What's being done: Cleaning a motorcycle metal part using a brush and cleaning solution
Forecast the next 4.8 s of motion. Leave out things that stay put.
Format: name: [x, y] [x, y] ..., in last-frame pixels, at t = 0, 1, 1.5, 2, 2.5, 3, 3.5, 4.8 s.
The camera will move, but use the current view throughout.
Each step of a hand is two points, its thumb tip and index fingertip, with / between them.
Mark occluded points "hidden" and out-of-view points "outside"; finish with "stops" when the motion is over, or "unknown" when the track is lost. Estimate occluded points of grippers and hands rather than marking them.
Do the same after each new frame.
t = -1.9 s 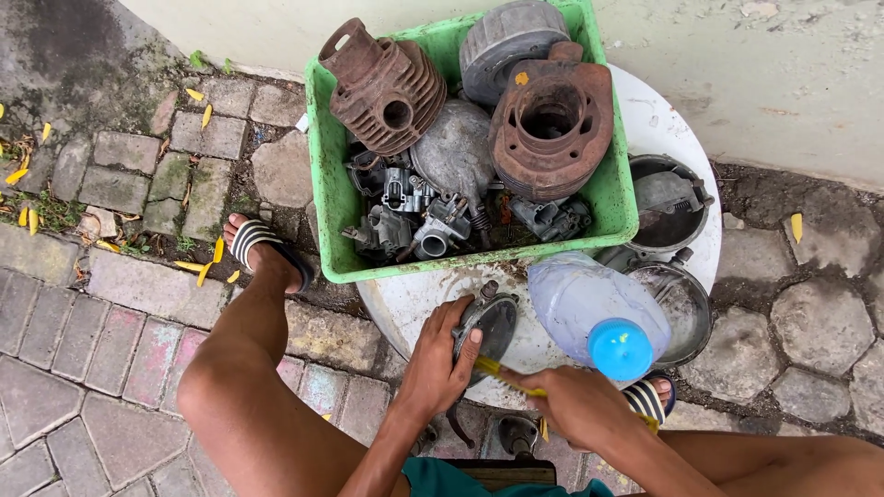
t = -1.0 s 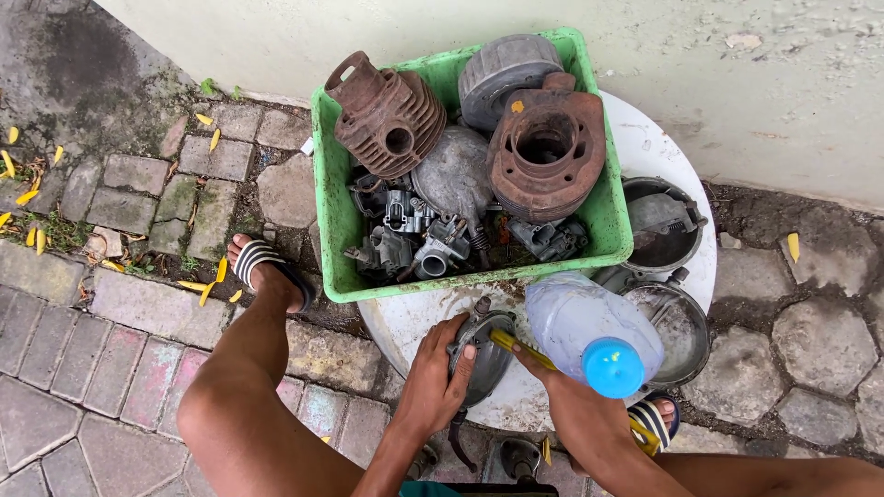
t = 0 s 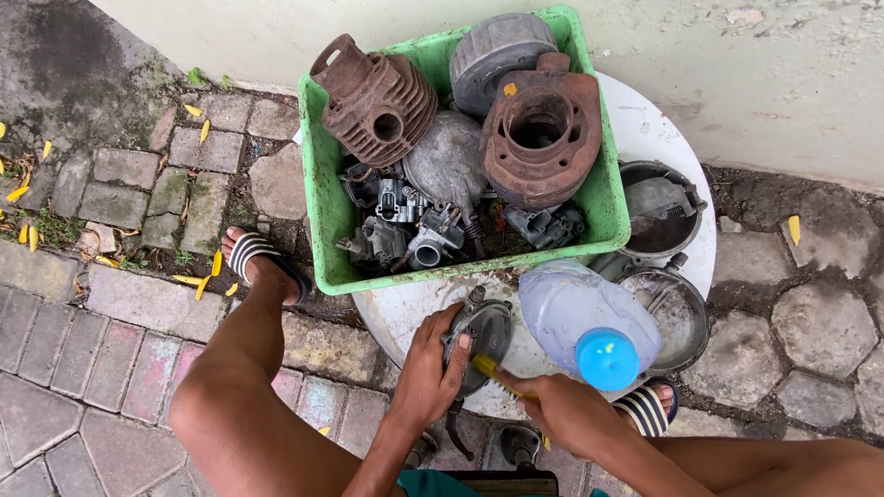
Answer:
yellow wire brush: [539, 399] [554, 364] [555, 353] [548, 359] [542, 358] [520, 342] [540, 363] [524, 356]
left hand: [466, 339]/[460, 303] [475, 342]/[467, 306] [456, 328]/[454, 305] [437, 316]/[423, 314] [392, 310]/[428, 288] [390, 356]/[476, 334] outside/[551, 467] [486, 435]/[480, 395]
right hand: [527, 391]/[502, 360] [580, 362]/[544, 331] [551, 376]/[525, 339] [533, 368]/[506, 338] [520, 371]/[498, 346] [522, 377]/[517, 361] [524, 385]/[485, 338] [519, 390]/[487, 336]

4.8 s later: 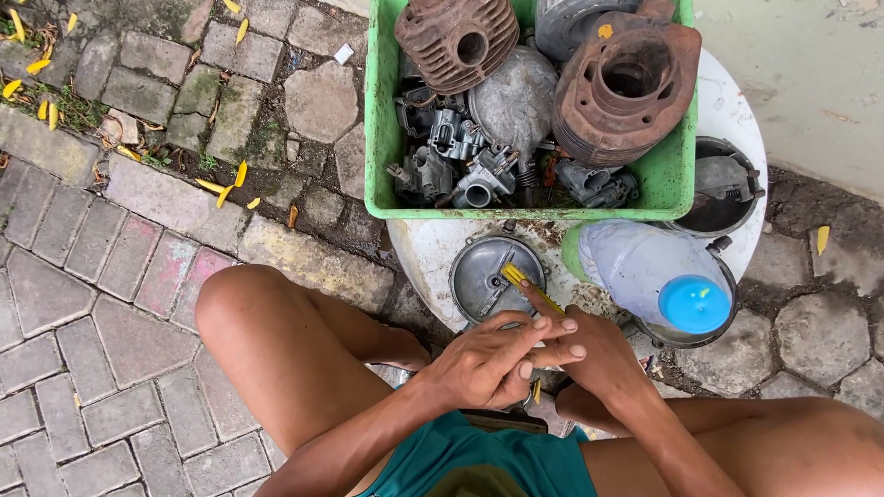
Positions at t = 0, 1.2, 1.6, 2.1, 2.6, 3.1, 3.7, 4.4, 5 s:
yellow wire brush: [555, 308] [543, 318] [551, 309] [553, 304] [550, 299] [566, 314] [571, 333] stops
left hand: [532, 366]/[542, 326] [483, 324]/[444, 316] [449, 360]/[452, 345] [477, 357]/[461, 357] [478, 359]/[459, 361] [428, 358]/[441, 334] [446, 344]/[436, 326] [443, 325]/[437, 288] [442, 301]/[444, 284]
right hand: [545, 338]/[521, 284] [544, 340]/[536, 286] [564, 333]/[552, 289] [566, 330]/[560, 293] [566, 328]/[559, 289] [568, 341]/[559, 316] [585, 355]/[573, 331] [579, 343]/[565, 322] [575, 343]/[558, 320]

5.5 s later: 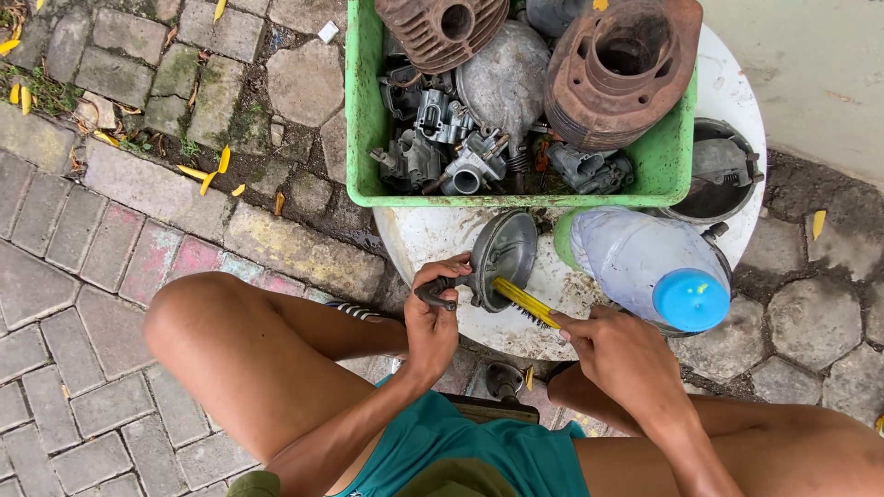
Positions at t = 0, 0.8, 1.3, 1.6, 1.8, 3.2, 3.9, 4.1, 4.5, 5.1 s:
round gray metal cover with hose: [504, 260] [512, 252] [525, 258] [520, 261] [517, 282] [466, 338] [469, 336] [469, 338] [469, 335] [480, 327]
yellow wire brush: [569, 326] [569, 311] [577, 319] [579, 310] [574, 322] [564, 324] [567, 327] [567, 317] [563, 350] [554, 344]
left hand: [450, 289]/[458, 278] [490, 254]/[491, 243] [531, 228]/[524, 201] [520, 228]/[521, 186] [533, 249]/[539, 228] [464, 237]/[495, 286] [460, 237]/[500, 275] [456, 237]/[470, 266] [463, 236]/[475, 260] [456, 236]/[510, 260]
right hand: [574, 334]/[556, 316] [548, 321]/[532, 297] [564, 325]/[550, 318] [560, 318]/[550, 311] [560, 322]/[552, 322] [561, 338]/[531, 319] [568, 326]/[536, 312] [566, 331]/[537, 325] [564, 356]/[539, 351] [552, 350]/[531, 329]

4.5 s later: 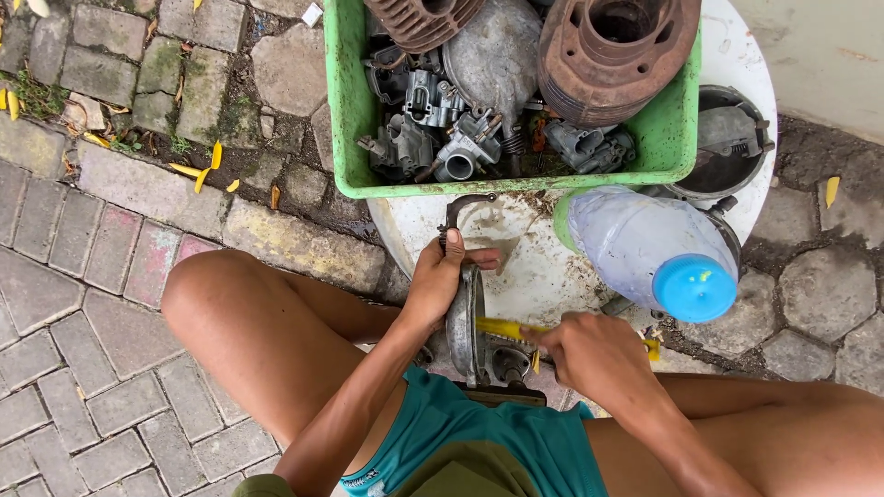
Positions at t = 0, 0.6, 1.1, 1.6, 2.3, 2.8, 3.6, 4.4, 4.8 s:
round gray metal cover with hose: [467, 324] [478, 317] [485, 316] [488, 317] [491, 325] [485, 317] [484, 317] stops
yellow wire brush: [564, 337] [554, 331] [553, 330] [557, 329] [581, 316] [576, 320] [570, 332] [583, 323] [585, 323]
left hand: [456, 224]/[470, 248] [449, 224]/[506, 246] [443, 230]/[485, 255] [435, 234]/[467, 254] [438, 242]/[467, 265] [453, 243]/[487, 266] [453, 247]/[484, 269] [429, 235]/[462, 252] [434, 230]/[462, 251]
right hand: [564, 343]/[539, 338] [552, 338]/[530, 317] [554, 341]/[531, 320] [561, 342]/[545, 332] [569, 335]/[558, 333] [566, 335]/[547, 318] [553, 350]/[537, 330] [572, 336]/[560, 338] [586, 328]/[561, 335]

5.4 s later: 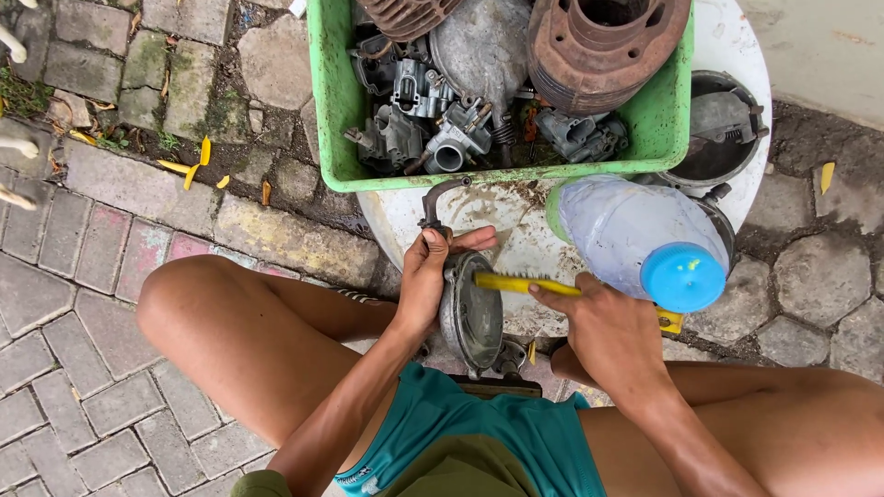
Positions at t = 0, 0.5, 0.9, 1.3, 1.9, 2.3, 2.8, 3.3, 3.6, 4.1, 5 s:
yellow wire brush: [575, 294] [573, 292] [570, 306] [567, 314] [562, 340] [565, 318] [578, 316] [572, 309] [559, 324] [554, 336] [563, 320]
left hand: [427, 228]/[452, 247] [422, 226]/[453, 248] [423, 228]/[450, 247] [438, 235]/[474, 248] [438, 253]/[462, 257] [424, 242]/[454, 252] [427, 236]/[455, 250] [438, 234]/[461, 253] [428, 230]/[460, 253] stops
right hand: [579, 310]/[542, 303] [577, 302]/[539, 294] [570, 321]/[538, 312] [570, 333]/[548, 320] [560, 345]/[539, 345] [562, 336]/[540, 332] [577, 334]/[555, 334] [573, 327]/[548, 319] [570, 327]/[545, 319] [557, 342]/[538, 328] [558, 337]/[545, 325]

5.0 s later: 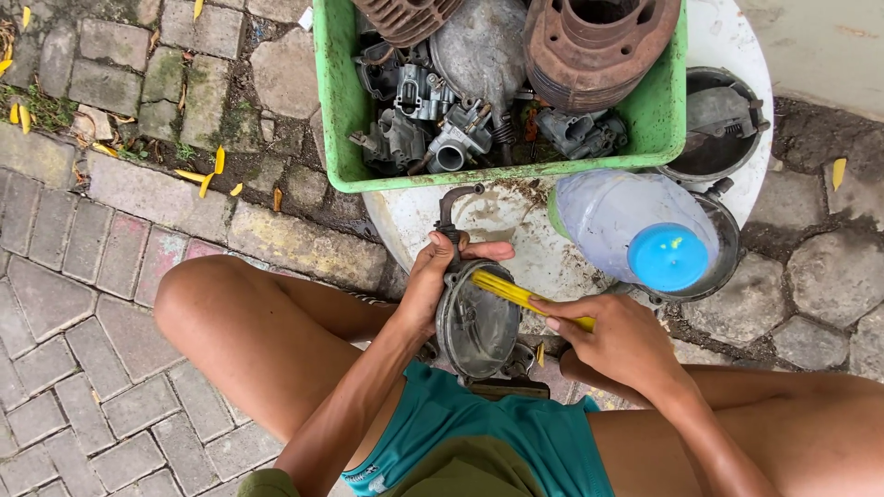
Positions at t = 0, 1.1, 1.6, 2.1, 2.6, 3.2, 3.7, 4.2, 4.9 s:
round gray metal cover with hose: [478, 318] [471, 287] [479, 285] [477, 280] [475, 279] [474, 276] [479, 275] [477, 276] [474, 282]
yellow wire brush: [561, 312] [548, 317] [545, 314] [553, 303] [553, 291] [556, 279] [571, 309] [575, 299] [578, 295]
left hand: [427, 230]/[460, 251] [423, 271]/[452, 253] [429, 262]/[445, 254] [457, 240]/[449, 251] [460, 239]/[457, 245] [458, 231]/[448, 241] [466, 231]/[459, 239] [462, 231]/[458, 243] [459, 234]/[449, 242]
right hand: [555, 328]/[543, 318] [557, 322]/[537, 310] [537, 317]/[522, 303] [538, 307]/[521, 288] [544, 302]/[525, 291] [556, 295]/[534, 284] [572, 316]/[546, 306] [579, 309]/[550, 299] [575, 325]/[559, 318]

